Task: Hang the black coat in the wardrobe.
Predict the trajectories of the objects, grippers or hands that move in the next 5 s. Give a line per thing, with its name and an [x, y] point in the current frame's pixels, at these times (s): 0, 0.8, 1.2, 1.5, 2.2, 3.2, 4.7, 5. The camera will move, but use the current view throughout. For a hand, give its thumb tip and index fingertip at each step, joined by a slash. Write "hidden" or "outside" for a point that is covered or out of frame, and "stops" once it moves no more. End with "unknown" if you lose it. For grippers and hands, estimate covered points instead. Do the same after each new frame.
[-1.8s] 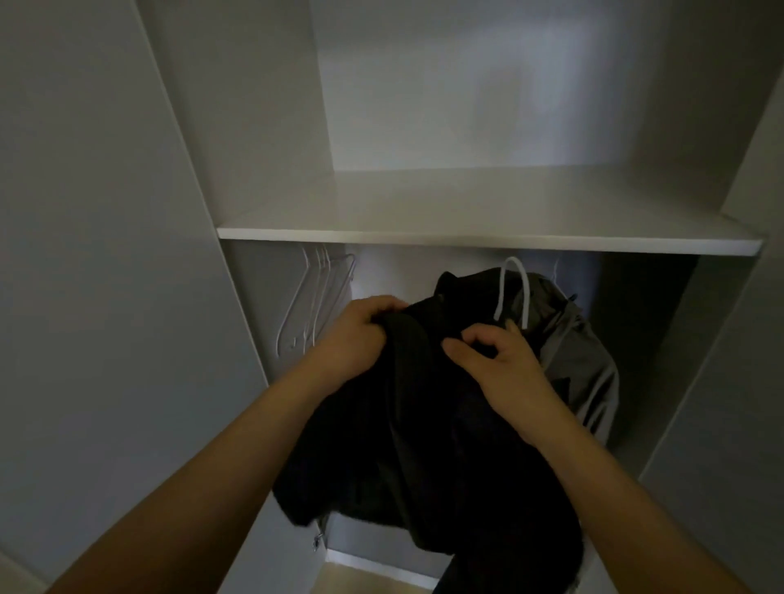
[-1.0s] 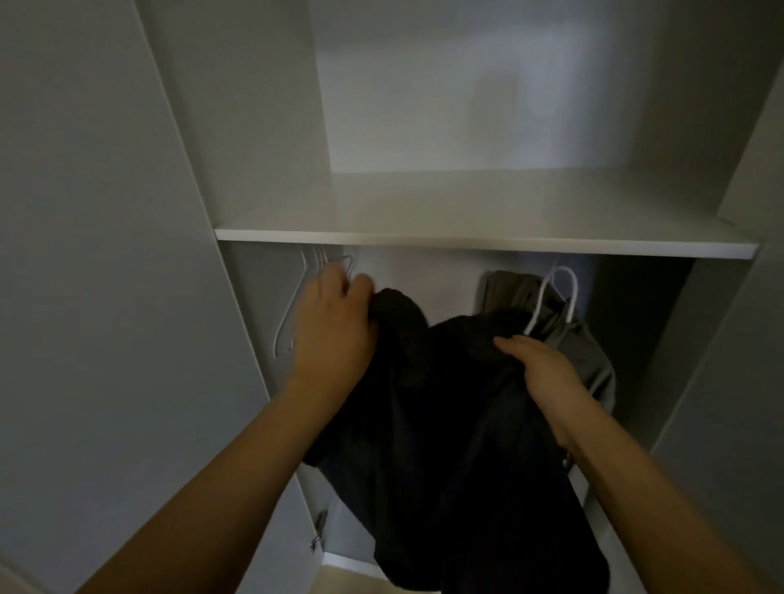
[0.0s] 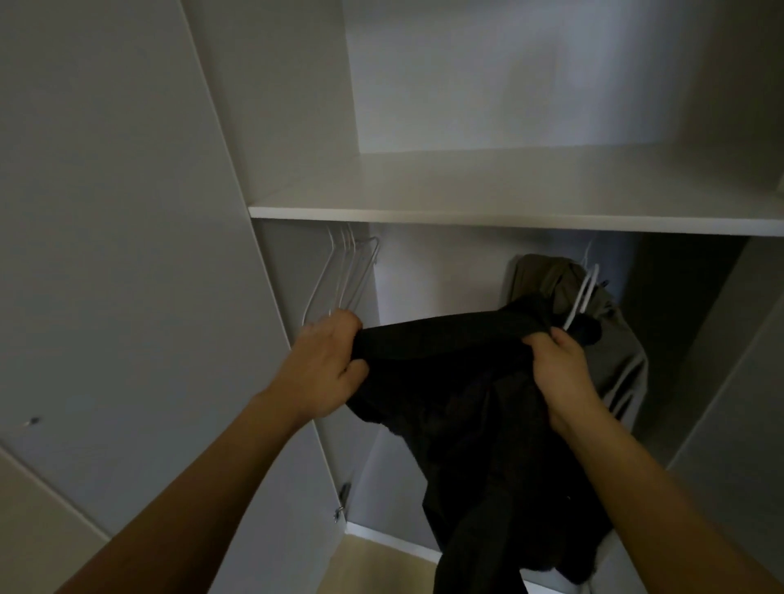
black coat: [490, 429] [458, 428] [444, 428] [451, 436] [436, 431] [465, 460] [490, 485] [496, 497]
white clothes hanger: [581, 298] [541, 304] [539, 300] [552, 306] [581, 293] [568, 309] [507, 294] [513, 299]
left hand: [360, 355]/[357, 351] [325, 285]/[326, 293] [321, 289]/[330, 287] [319, 331]/[344, 317] [325, 266]/[345, 265] [437, 316]/[439, 326] [436, 327]/[461, 328] [447, 339]/[452, 332]
right hand: [525, 338]/[521, 345] [486, 345]/[493, 357] [483, 341]/[485, 352] [494, 346]/[500, 357] [513, 327]/[498, 334] [501, 342]/[494, 324] [469, 353]/[466, 376] [474, 365]/[472, 385]

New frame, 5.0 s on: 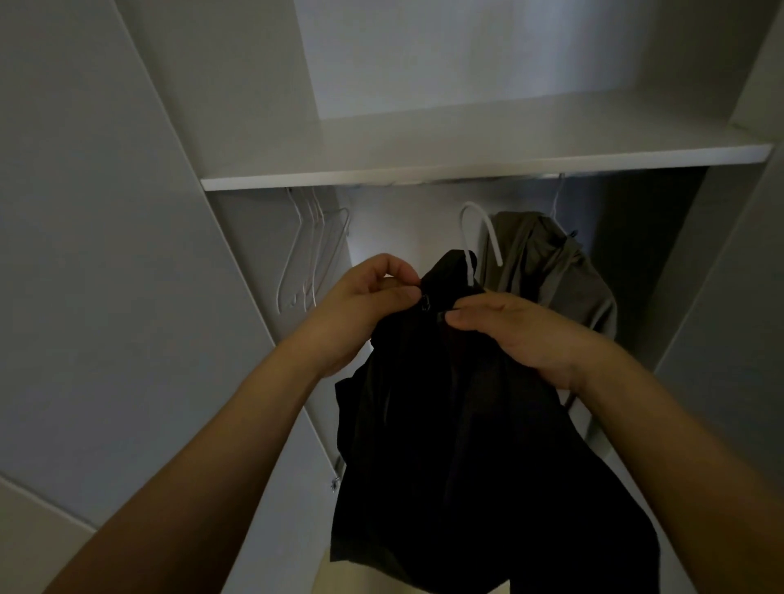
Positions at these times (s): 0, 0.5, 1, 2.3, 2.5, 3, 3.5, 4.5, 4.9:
black coat: [472, 441] [472, 453] [469, 457] [459, 428] [470, 417] [454, 416] [446, 432] [446, 416] [444, 416]
white clothes hanger: [477, 245] [471, 252] [482, 248] [484, 233] [502, 222] [525, 215] [493, 266] [482, 248] [463, 229]
left hand: [415, 293]/[419, 285] [420, 311]/[432, 303] [432, 322]/[434, 320] [428, 361]/[409, 366] [430, 433]/[404, 434] [391, 292]/[400, 305] [372, 275]/[394, 282] [335, 300]/[345, 314] [378, 319]/[343, 289]
right hand: [443, 316]/[442, 336] [439, 329]/[441, 348] [442, 321]/[437, 340] [438, 285]/[432, 295] [454, 270]/[449, 277] [465, 277]/[453, 269] [465, 292]/[446, 345] [437, 305]/[448, 327] [423, 294]/[430, 315]

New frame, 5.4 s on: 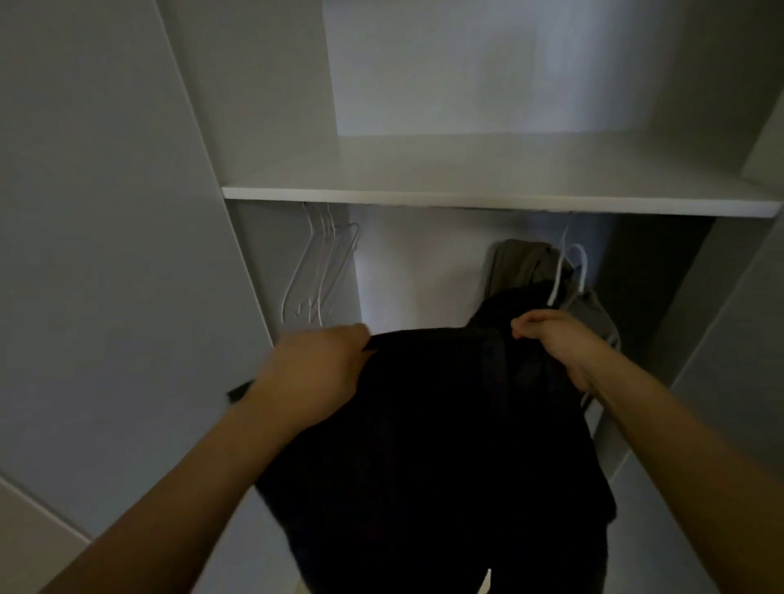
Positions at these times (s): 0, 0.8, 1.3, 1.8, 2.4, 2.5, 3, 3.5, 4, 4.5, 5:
black coat: [441, 453] [459, 442] [443, 449] [418, 447] [423, 427] [425, 426] [429, 424] [414, 424] [413, 425] [432, 417] [419, 406]
white clothes hanger: [566, 274] [518, 257] [483, 272] [504, 297] [472, 279] [468, 274] [454, 268] [464, 268] [441, 259] [445, 250] [452, 242]
left hand: [376, 346]/[353, 360] [381, 361]/[356, 379] [397, 365]/[380, 385] [335, 328]/[345, 327] [384, 348]/[376, 346] [392, 346]/[389, 341] [392, 342]/[380, 350] [374, 341]/[369, 356] [376, 361]/[367, 349] [371, 363]/[379, 367] [369, 376]/[381, 386]
right hand: [507, 323]/[509, 332] [465, 311]/[468, 325] [434, 330]/[438, 348] [466, 355]/[449, 321] [400, 324]/[422, 346] [401, 320]/[423, 338] [400, 339]/[415, 352] [405, 330]/[414, 344] [382, 318]/[392, 339] [387, 311]/[398, 329] [390, 298]/[399, 316]

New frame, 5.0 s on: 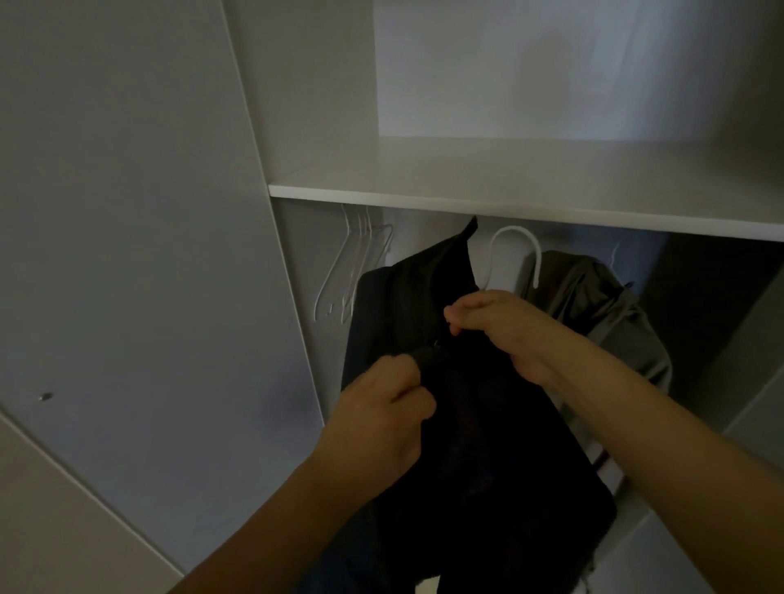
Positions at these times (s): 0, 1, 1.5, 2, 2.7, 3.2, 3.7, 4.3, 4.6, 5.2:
black coat: [466, 429] [460, 438] [461, 439] [472, 433] [478, 412] [478, 410] [463, 410] [461, 416] [452, 433] [463, 440]
white clothes hanger: [510, 257] [518, 283] [545, 260] [563, 249] [558, 232] [583, 236] [576, 232] [575, 259] [550, 255] [528, 256]
left hand: [416, 393]/[427, 405] [427, 370]/[413, 390] [352, 362]/[354, 362] [386, 409]/[393, 404] [454, 368]/[448, 371] [458, 371]/[469, 376] [434, 427]/[440, 407] [330, 359]/[334, 367] [368, 349]/[387, 322] [410, 347]/[419, 358]
right hand: [438, 311]/[448, 331] [438, 329]/[447, 351] [453, 302]/[450, 318] [476, 292]/[467, 284] [494, 317]/[466, 276] [477, 288]/[497, 269] [487, 295]/[490, 269] [509, 304]/[481, 312] [455, 289]/[462, 320] [452, 304]/[460, 332]

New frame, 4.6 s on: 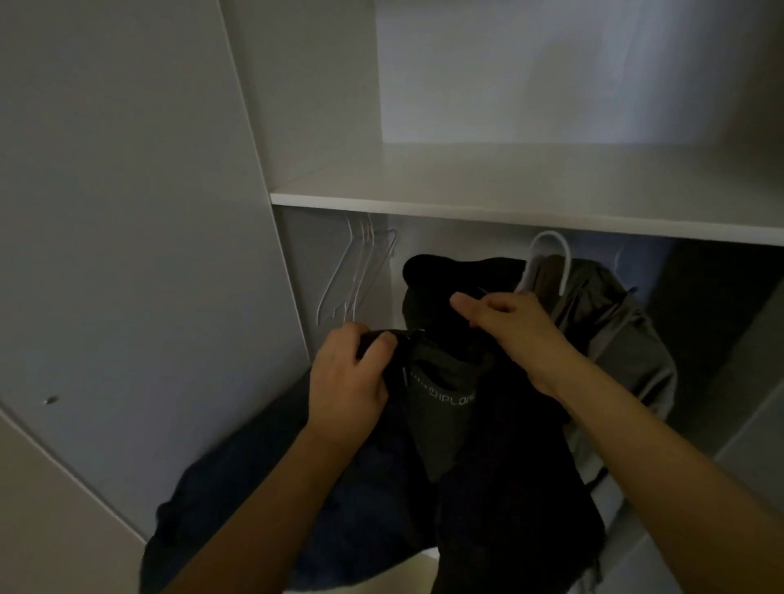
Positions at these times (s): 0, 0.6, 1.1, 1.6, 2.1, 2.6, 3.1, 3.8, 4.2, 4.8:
black coat: [447, 441] [457, 447] [457, 435] [450, 434] [465, 424] [453, 439] [455, 446] [452, 429] [471, 434] [460, 446]
white clothes hanger: [545, 262] [522, 263] [547, 257] [515, 261] [573, 252] [491, 269] [476, 273] [477, 247] [506, 253] [467, 285]
left hand: [365, 356]/[383, 329] [406, 354]/[415, 365] [397, 373]/[399, 394] [381, 333]/[395, 343] [393, 370]/[399, 388] [408, 352]/[402, 371] [393, 358]/[381, 376] [415, 371]/[409, 394] [410, 362]/[401, 377] [405, 342]/[400, 365]
right hand: [449, 297]/[459, 327] [447, 311]/[456, 339] [463, 304]/[462, 313] [432, 336]/[429, 318] [499, 303]/[494, 294] [415, 324]/[419, 335] [419, 338]/[425, 350] [417, 299]/[423, 323] [434, 301]/[434, 319] [413, 370]/[423, 375]

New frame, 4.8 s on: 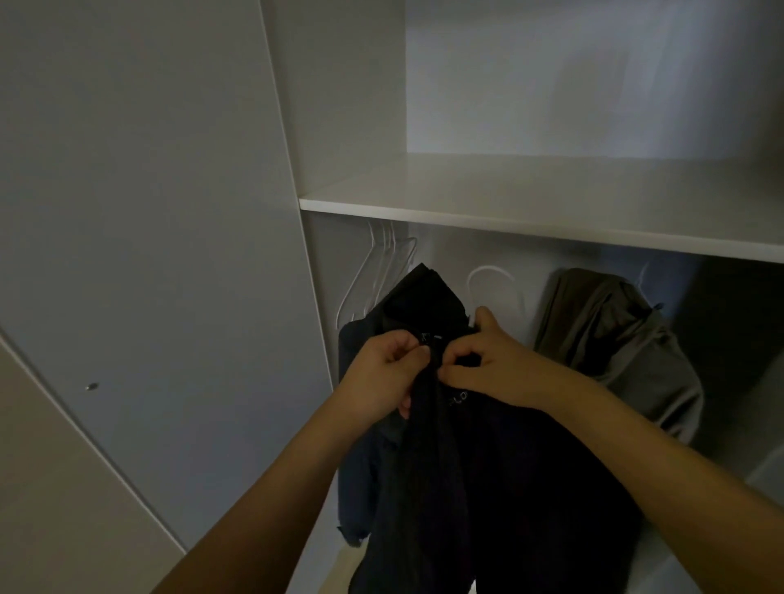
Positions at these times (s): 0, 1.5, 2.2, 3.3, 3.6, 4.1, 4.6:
black coat: [478, 453] [483, 446] [483, 436] [489, 413] [493, 419] [503, 425] [503, 424]
white clothes hanger: [490, 294] [519, 295] [518, 296] [554, 238] [542, 240] [560, 256] [556, 267]
left hand: [426, 347]/[421, 369] [430, 351]/[422, 364] [431, 319]/[436, 328] [479, 348]/[479, 338] [453, 384]/[456, 382] [435, 380]/[444, 393] [460, 327]/[452, 343]
right hand: [433, 375]/[443, 381] [469, 359]/[479, 377] [459, 342]/[466, 372] [460, 301]/[472, 257] [477, 302]/[462, 295] [498, 312]/[481, 331] [485, 337]/[476, 328]

